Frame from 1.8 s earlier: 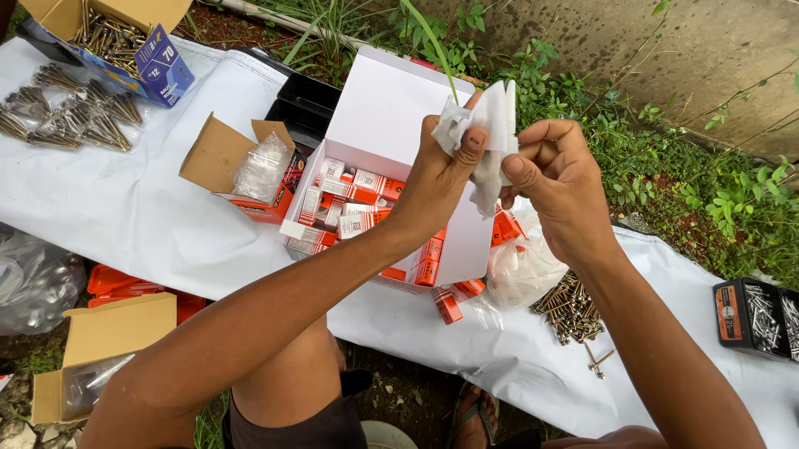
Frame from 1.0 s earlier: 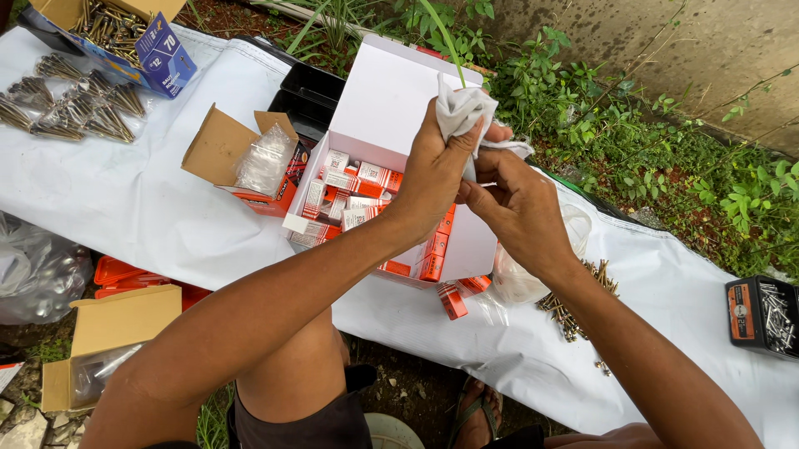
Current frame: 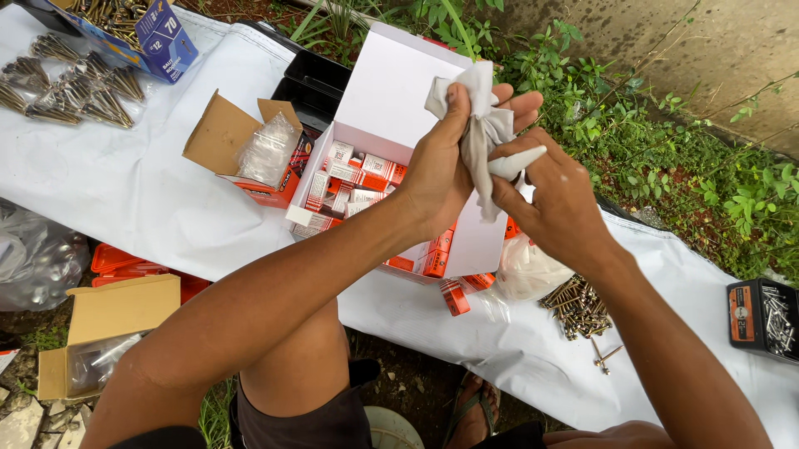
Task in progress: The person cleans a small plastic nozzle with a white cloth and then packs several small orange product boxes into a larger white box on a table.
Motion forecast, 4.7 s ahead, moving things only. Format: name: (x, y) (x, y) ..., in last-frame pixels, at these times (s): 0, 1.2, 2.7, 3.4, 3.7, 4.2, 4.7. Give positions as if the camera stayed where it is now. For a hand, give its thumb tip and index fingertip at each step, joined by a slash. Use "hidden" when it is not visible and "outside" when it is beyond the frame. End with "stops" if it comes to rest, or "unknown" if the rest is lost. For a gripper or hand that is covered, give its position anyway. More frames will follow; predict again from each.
white cloth: (476, 120) (402, 207) (465, 208) (471, 195) (475, 192) (467, 164) (477, 181)
small white plastic nozzle bottle: (509, 165) (495, 208) (552, 159) (529, 184) (517, 179) hidden hidden
small orange and white product box: hidden hidden (471, 248) (476, 223) (481, 223) (489, 193) (508, 183)
left hand: (459, 87)/(510, 91) (377, 222)/(394, 193) (476, 253)/(501, 190) (470, 225)/(495, 174) (476, 220)/(496, 171) (483, 191)/(494, 136) (496, 188)/(512, 154)
right hand: (491, 177)/(490, 162) (493, 228)/(505, 222) (529, 180)/(539, 158) (504, 198)/(516, 177) (513, 191)/(525, 171) (531, 167)/(540, 141) (539, 163)/(559, 142)

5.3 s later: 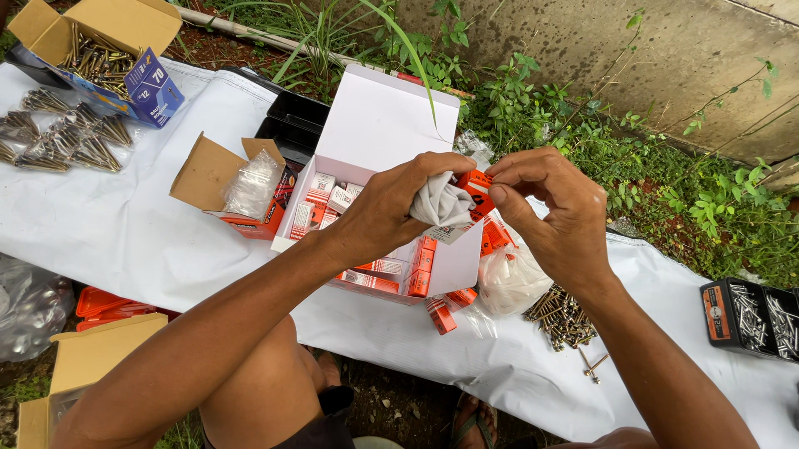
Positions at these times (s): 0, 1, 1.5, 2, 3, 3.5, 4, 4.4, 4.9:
white cloth: (441, 203) (435, 159) (445, 173) (469, 197) (429, 174) (430, 238) (426, 210) (417, 199) (390, 165)
small orange and white product box: (467, 202) (474, 176) (457, 162) (502, 148) (431, 242) (474, 175) (441, 180) stops
left hand: (456, 213)/(466, 164) (457, 168)/(466, 132) (468, 177)/(454, 113) (478, 223)/(496, 154) (401, 127)/(451, 140) (461, 166)/(474, 182) (385, 135)/(422, 146) (382, 126)/(421, 132) (404, 163)/(400, 166)
right hand: (490, 186)/(498, 180) (499, 167)/(516, 142) (462, 171)/(471, 151) (519, 154)/(535, 140) (433, 212)/(433, 191) (497, 147)/(496, 123) (464, 167)/(481, 159) (461, 170)/(469, 162) (448, 182)/(453, 161)

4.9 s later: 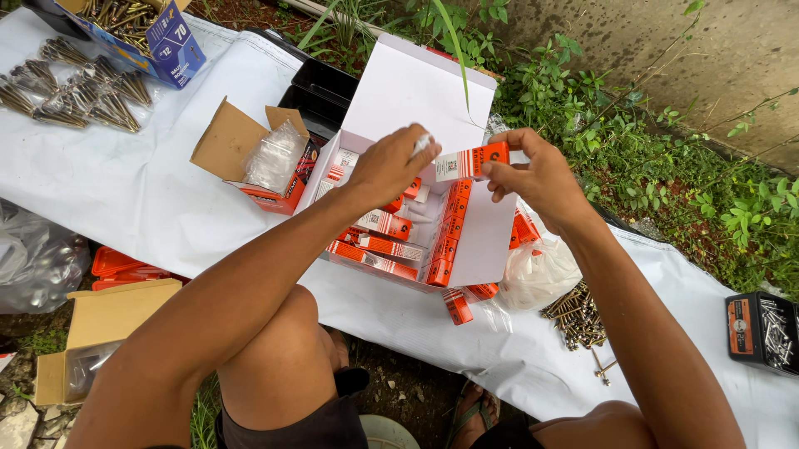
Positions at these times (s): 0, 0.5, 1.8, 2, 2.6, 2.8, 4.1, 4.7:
white cloth: (422, 145) (359, 169) (361, 171) (415, 175) (407, 136) (399, 134) (478, 155) (458, 130)
small orange and white product box: (472, 162) (449, 165) (449, 185) (449, 185) (449, 185) (449, 185) hidden hidden
left hand: (438, 144)/(431, 146) (410, 193)/(416, 186) (411, 205)/(424, 186) (412, 186)/(421, 165) (426, 120)/(426, 123) (407, 106)/(402, 123) (489, 127)/(503, 142) (460, 126)/(486, 114)
right hand: (484, 168)/(491, 145) (447, 175)/(456, 150) (540, 206)/(540, 209) (550, 248)/(543, 247) (551, 268)/(546, 252) (549, 265)/(550, 254) (505, 138)/(513, 128) (484, 178)/(493, 159)

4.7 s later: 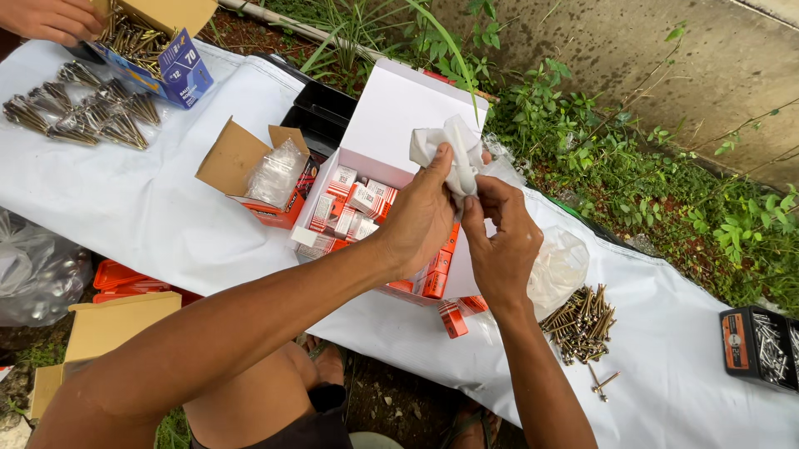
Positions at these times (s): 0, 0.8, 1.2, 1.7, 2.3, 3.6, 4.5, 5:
white cloth: (449, 152) (470, 146) (505, 176) (492, 154) (509, 157) (509, 158) (360, 194) (422, 195)
small white plastic nozzle bottle: (462, 168) hidden hidden (506, 188) (519, 193) hidden (470, 208) (520, 227)
left hand: (451, 149)/(476, 138) (474, 147)/(468, 149) (503, 167)/(515, 159) (501, 162)/(485, 181) (495, 156)/(500, 162) (501, 153)/(515, 154) (374, 210)/(394, 201) (405, 217)/(420, 185)
right hand: (475, 197)/(483, 179) (481, 169)/(496, 149) (511, 175)/(535, 164) (513, 182)/(521, 170) (533, 190)/(520, 181) (490, 188)/(471, 191) (476, 205)/(467, 208) (521, 202)/(496, 197)

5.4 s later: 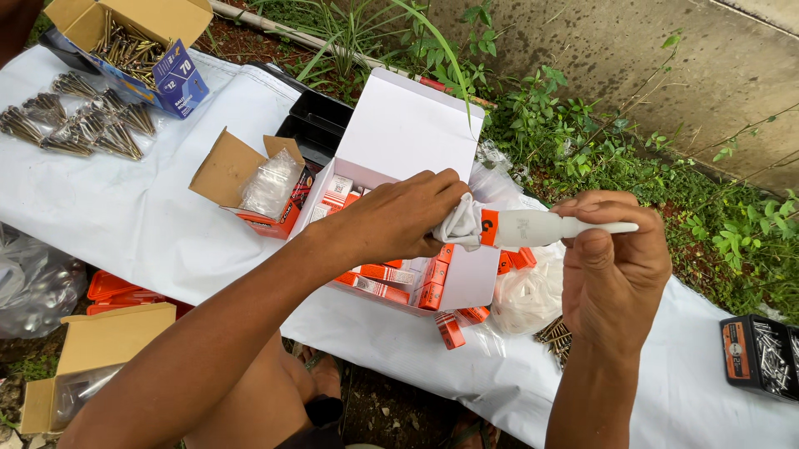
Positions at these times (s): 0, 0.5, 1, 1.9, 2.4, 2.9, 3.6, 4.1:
white cloth: (461, 223) (461, 221) (459, 212) (463, 254) (471, 256) (467, 250) (471, 253) (464, 233)
small white plastic nozzle bottle: (549, 227) (550, 226) (538, 236) (583, 256) (613, 270) (562, 227) hidden hidden
small orange and white product box: (482, 227) (487, 226) (492, 212) (492, 236) (499, 231) (495, 225) (499, 229) (490, 207)
left hand: (434, 244)/(453, 211) (431, 245)/(454, 211) (444, 225)/(475, 184) (442, 257)/(513, 218) (438, 217)/(526, 207) (441, 208)/(522, 193) (472, 251)/(524, 200) (479, 241)/(506, 174)
right hand: (596, 237)/(592, 221) (584, 207)/(580, 202) (520, 237)/(519, 218) (512, 245)/(513, 241) (660, 287)/(675, 286) (596, 249)/(617, 253) (537, 227)/(564, 215) (527, 215)/(533, 196)

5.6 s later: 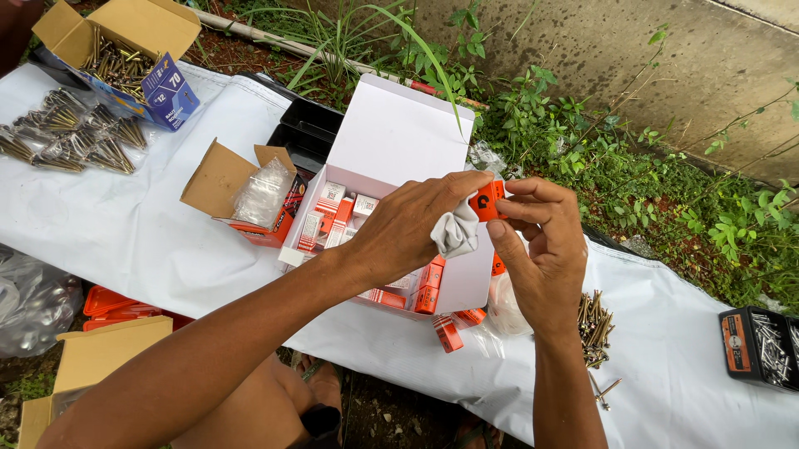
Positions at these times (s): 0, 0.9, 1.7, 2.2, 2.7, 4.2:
white cloth: (456, 231) (461, 209) (432, 247) (434, 216) (461, 184) (346, 234)
small orange and white product box: (484, 202) (490, 216) (491, 207) (447, 244) (524, 203) (434, 234)
left hand: (453, 229)/(489, 178) (501, 230)/(492, 137) (482, 182)/(487, 208) (431, 145)/(477, 146) (453, 154)/(500, 141) (402, 262)/(399, 249)
right hand: (493, 222)/(504, 205) (482, 230)/(491, 196) (526, 202)/(534, 164) (448, 246)/(463, 194) (531, 219)/(581, 189) (418, 248)/(445, 222)

